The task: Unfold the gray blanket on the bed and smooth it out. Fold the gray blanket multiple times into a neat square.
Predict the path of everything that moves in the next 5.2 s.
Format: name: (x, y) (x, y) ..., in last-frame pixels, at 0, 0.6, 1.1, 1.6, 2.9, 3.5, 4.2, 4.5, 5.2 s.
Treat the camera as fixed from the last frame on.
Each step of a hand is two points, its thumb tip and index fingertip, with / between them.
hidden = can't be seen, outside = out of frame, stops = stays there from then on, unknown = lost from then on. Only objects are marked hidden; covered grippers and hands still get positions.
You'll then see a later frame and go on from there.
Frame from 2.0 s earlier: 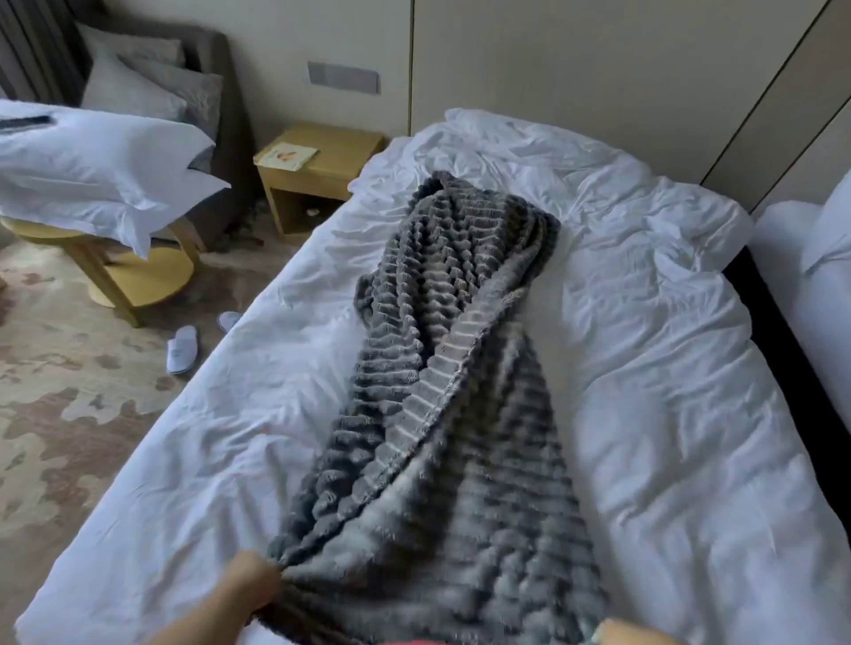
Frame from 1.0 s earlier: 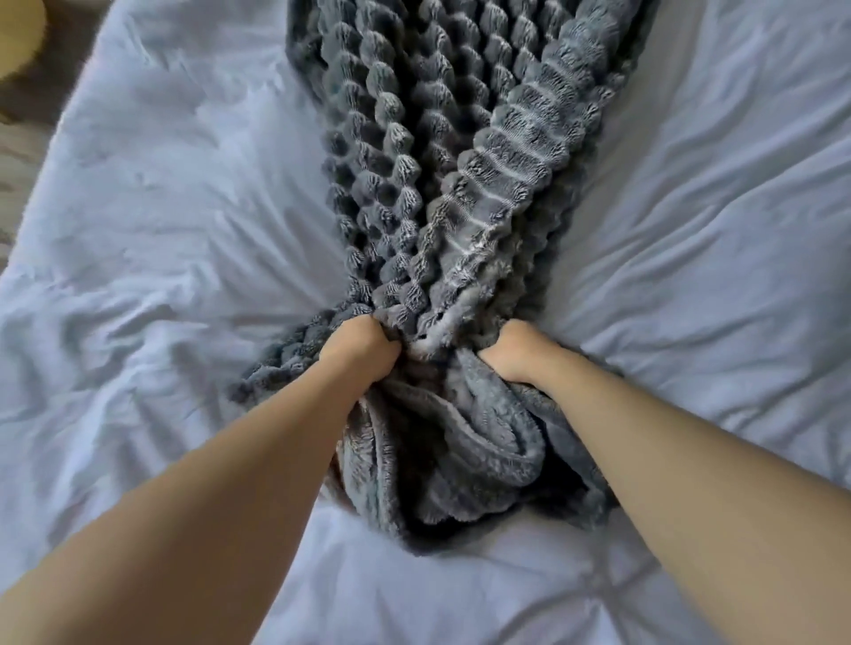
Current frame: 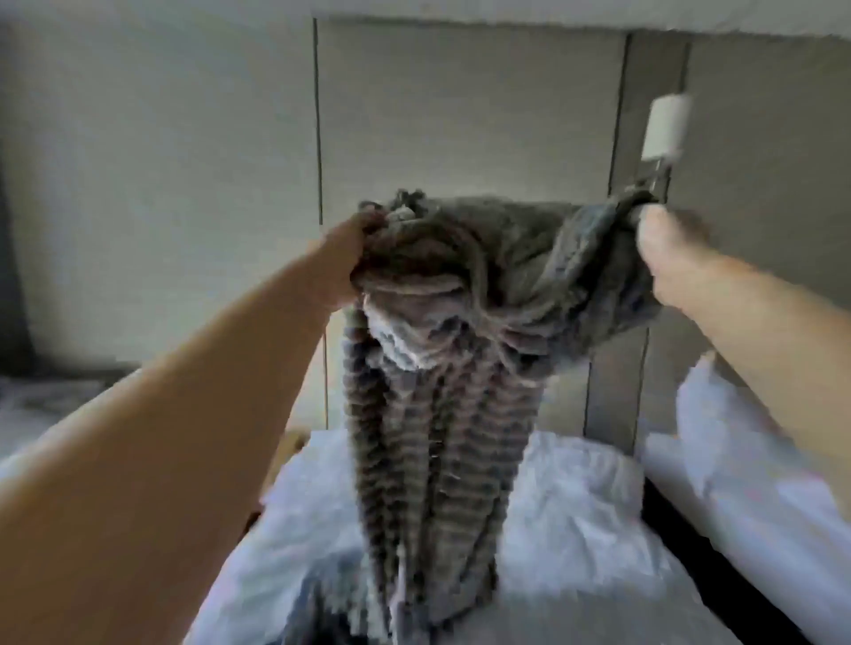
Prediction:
gray ribbed blanket: (459, 379) (510, 480) outside outside outside outside outside hidden outside
left hand: (385, 233)/(413, 248) (290, 329)/(300, 349) outside outside outside outside unknown

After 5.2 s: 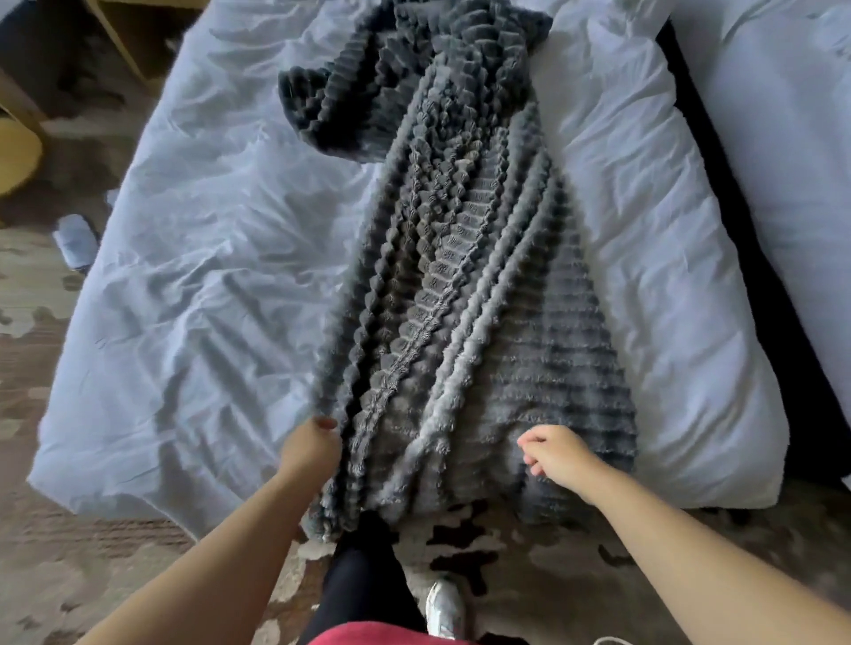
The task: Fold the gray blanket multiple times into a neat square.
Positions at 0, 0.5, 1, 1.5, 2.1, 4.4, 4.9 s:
gray ribbed blanket: (465, 286) (448, 249) (436, 237) (446, 182) (453, 238) hidden (561, 124)
left hand: (324, 433)/(335, 421) (361, 359)/(358, 358) (311, 340)/(316, 338) (360, 282)/(364, 298) (313, 351)/(320, 357) unknown
right hand: (524, 440)/(516, 451) (417, 323)/(438, 327) (401, 334)/(407, 340) (332, 256)/(321, 256) (536, 328)/(531, 331) unknown

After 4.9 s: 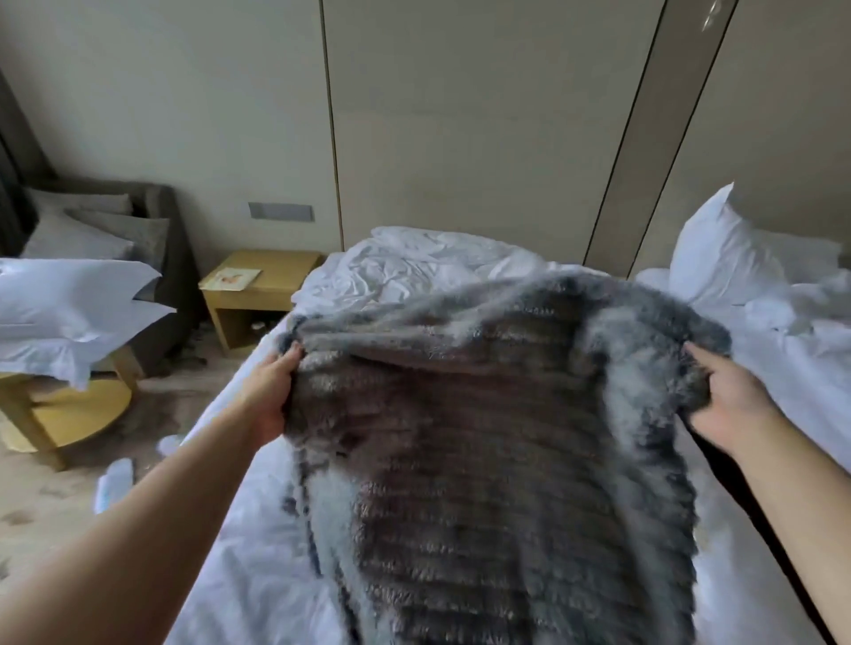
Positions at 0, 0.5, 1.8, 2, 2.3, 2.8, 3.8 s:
gray ribbed blanket: (492, 459) (471, 536) (448, 529) (453, 510) (458, 488) (464, 487) (452, 415)
left hand: (305, 340)/(318, 333) (280, 560)/(280, 574) (316, 591)/(316, 574) (337, 545)/(355, 540) (376, 529)/(391, 531) (394, 505)/(394, 513) (305, 370)/(306, 378)
right hand: (674, 342)/(654, 335) (659, 610)/(647, 611) (557, 585)/(555, 591) (545, 561)/(553, 567) (565, 537)/(559, 539) (561, 537)/(566, 548) (585, 394)/(573, 414)

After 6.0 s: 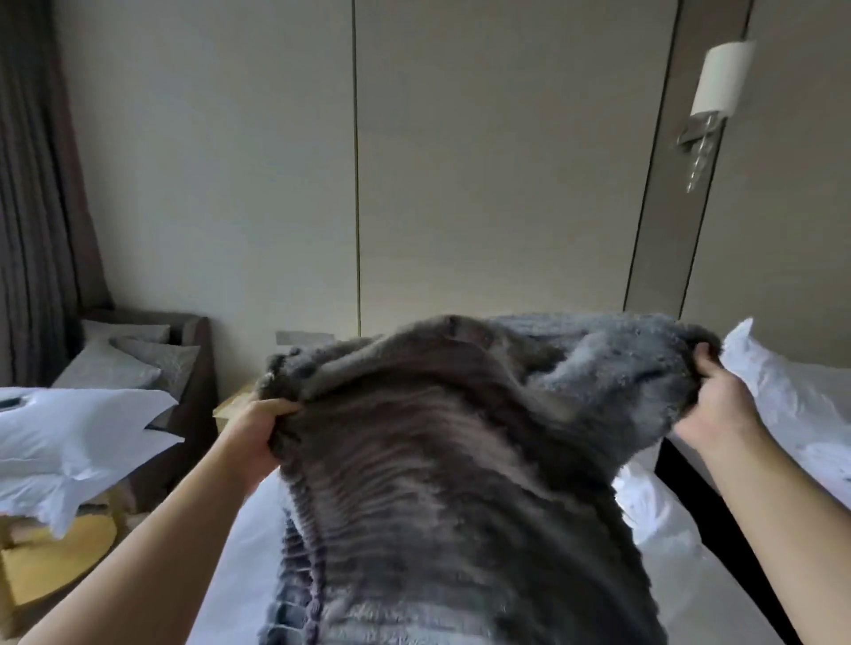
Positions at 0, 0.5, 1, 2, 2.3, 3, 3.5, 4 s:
gray ribbed blanket: (472, 479) outside outside outside outside outside outside outside
right hand: (691, 339)/(661, 332) outside outside outside outside outside/(452, 640) (411, 632)/(374, 621) outside

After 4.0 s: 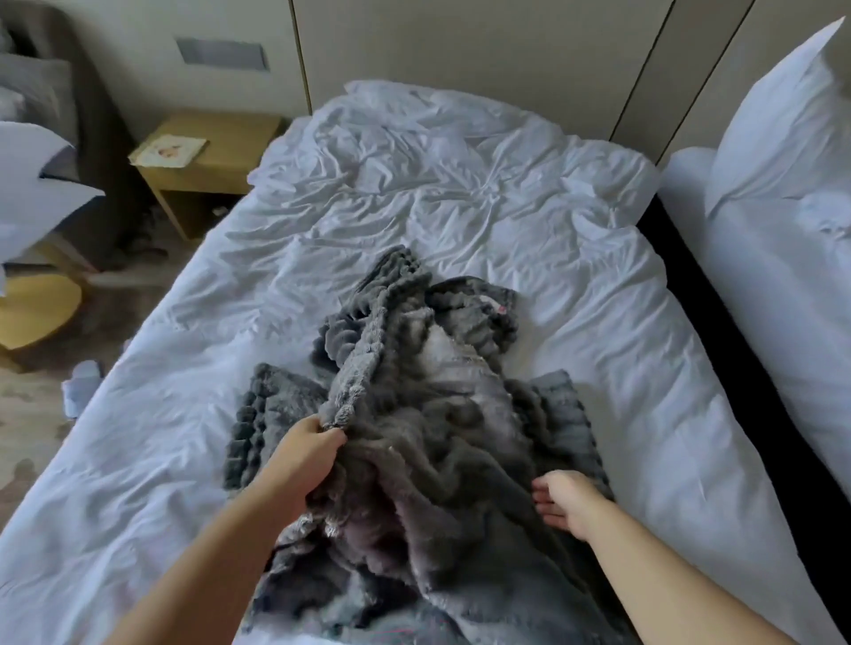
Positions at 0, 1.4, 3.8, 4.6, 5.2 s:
gray ribbed blanket: (425, 472) (421, 371) (402, 578) (397, 531) (414, 518)
left hand: (339, 437)/(342, 447) (310, 226)/(316, 234) outside (433, 599)/(473, 570) (434, 452)/(439, 422)
right hand: (540, 486)/(529, 491) (535, 198)/(525, 204) outside (470, 450)/(483, 440) (580, 553)/(587, 551)

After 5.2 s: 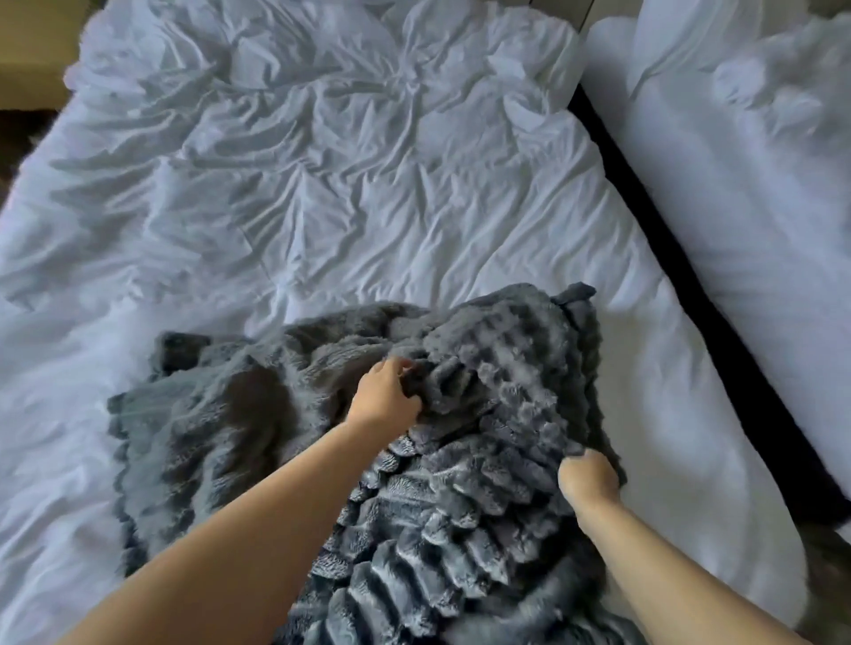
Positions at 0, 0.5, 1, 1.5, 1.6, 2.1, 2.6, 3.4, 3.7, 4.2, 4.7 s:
gray ribbed blanket: (399, 472) (401, 461) (399, 457) (413, 463) (416, 464) (405, 452) (382, 437) (383, 461) (387, 464) (383, 486) (368, 484)
left hand: (410, 399)/(407, 363) (427, 399)/(410, 402) (324, 501)/(309, 508) (397, 415)/(359, 389) (415, 423)/(387, 417) (394, 387)/(414, 364) (287, 388)/(316, 353) (320, 431)/(339, 455) (344, 451)/(345, 458) (350, 410)/(373, 396) (348, 394)/(363, 414)
right hand: (576, 464)/(578, 458) (509, 324)/(499, 313) (512, 448)/(509, 450) (613, 374)/(598, 375) (587, 367)/(576, 373) (478, 390)/(486, 396) (526, 349)/(540, 344) (409, 441)/(430, 440) (423, 368)/(424, 380) (370, 386)/(372, 375) (339, 424)/(334, 426)

